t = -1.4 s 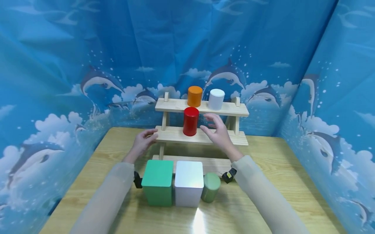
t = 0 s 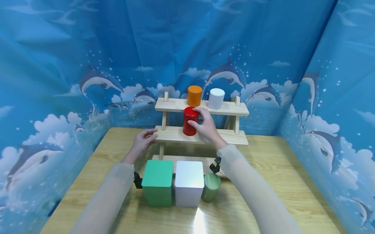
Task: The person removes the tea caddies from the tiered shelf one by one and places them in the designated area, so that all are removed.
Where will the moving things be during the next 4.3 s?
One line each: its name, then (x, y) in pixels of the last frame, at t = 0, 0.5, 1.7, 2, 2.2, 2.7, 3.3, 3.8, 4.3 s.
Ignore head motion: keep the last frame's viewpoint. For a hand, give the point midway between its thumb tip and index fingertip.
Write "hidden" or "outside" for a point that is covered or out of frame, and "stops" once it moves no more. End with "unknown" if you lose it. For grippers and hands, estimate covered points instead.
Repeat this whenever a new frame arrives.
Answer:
red cylindrical tea caddy: (190, 122) (190, 122) (197, 126) (200, 128) (202, 128) (208, 133) (215, 138) (221, 144) (228, 153)
right hand: (190, 115) (189, 116) (197, 121) (200, 123) (203, 124) (210, 129) (219, 135) (225, 142) (233, 150)

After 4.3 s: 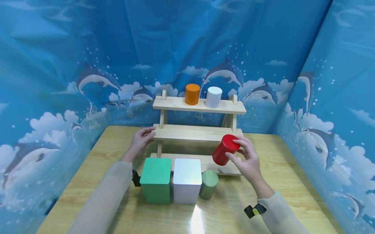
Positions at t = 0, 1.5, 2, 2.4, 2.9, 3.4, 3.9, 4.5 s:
red cylindrical tea caddy: (226, 150) (229, 177) (227, 182) stops
right hand: (231, 148) (232, 175) (230, 181) (229, 185) (230, 186) (231, 184) (240, 178) (244, 172)

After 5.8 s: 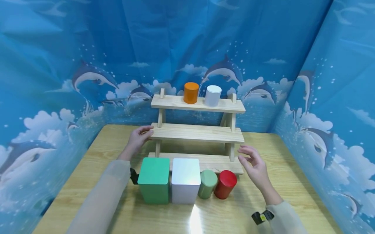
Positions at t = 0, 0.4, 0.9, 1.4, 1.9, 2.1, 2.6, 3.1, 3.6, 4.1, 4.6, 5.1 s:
right hand: (240, 154) (238, 148) (236, 138) (236, 133) (233, 125) (233, 122) (229, 115) (224, 104) (220, 97) (214, 93) (212, 93) (212, 95)

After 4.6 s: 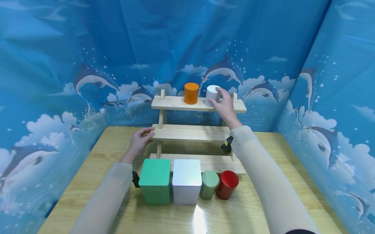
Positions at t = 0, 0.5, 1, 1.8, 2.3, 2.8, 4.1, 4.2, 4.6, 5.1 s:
white cylindrical tea caddy: (213, 96) (213, 98) (212, 101) (216, 109) (216, 115) (219, 121) (231, 138) (233, 138) (240, 145) (249, 153)
right hand: (212, 93) (212, 95) (212, 98) (216, 106) (217, 113) (221, 120) (235, 139) (236, 140) (244, 146) (254, 156)

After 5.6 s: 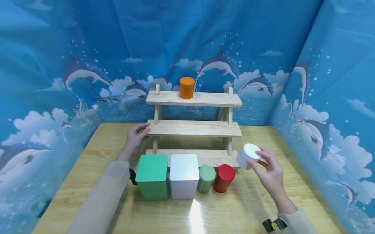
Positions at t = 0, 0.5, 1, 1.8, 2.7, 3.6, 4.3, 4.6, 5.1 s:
white cylindrical tea caddy: (248, 157) (247, 166) (245, 174) (241, 180) stops
right hand: (253, 159) (252, 170) (249, 178) (244, 184) (248, 179) (249, 173) (244, 163) (240, 159) (233, 154)

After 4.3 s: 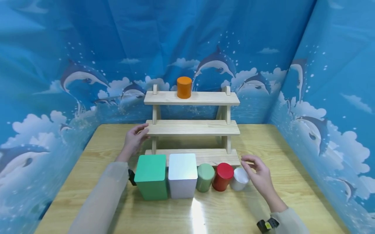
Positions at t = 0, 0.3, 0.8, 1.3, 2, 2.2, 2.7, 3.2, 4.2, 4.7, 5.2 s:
right hand: (242, 162) (238, 157) (230, 152) (224, 146) (214, 137) (211, 133) (208, 124) (205, 114) (194, 93) (186, 87) (184, 85)

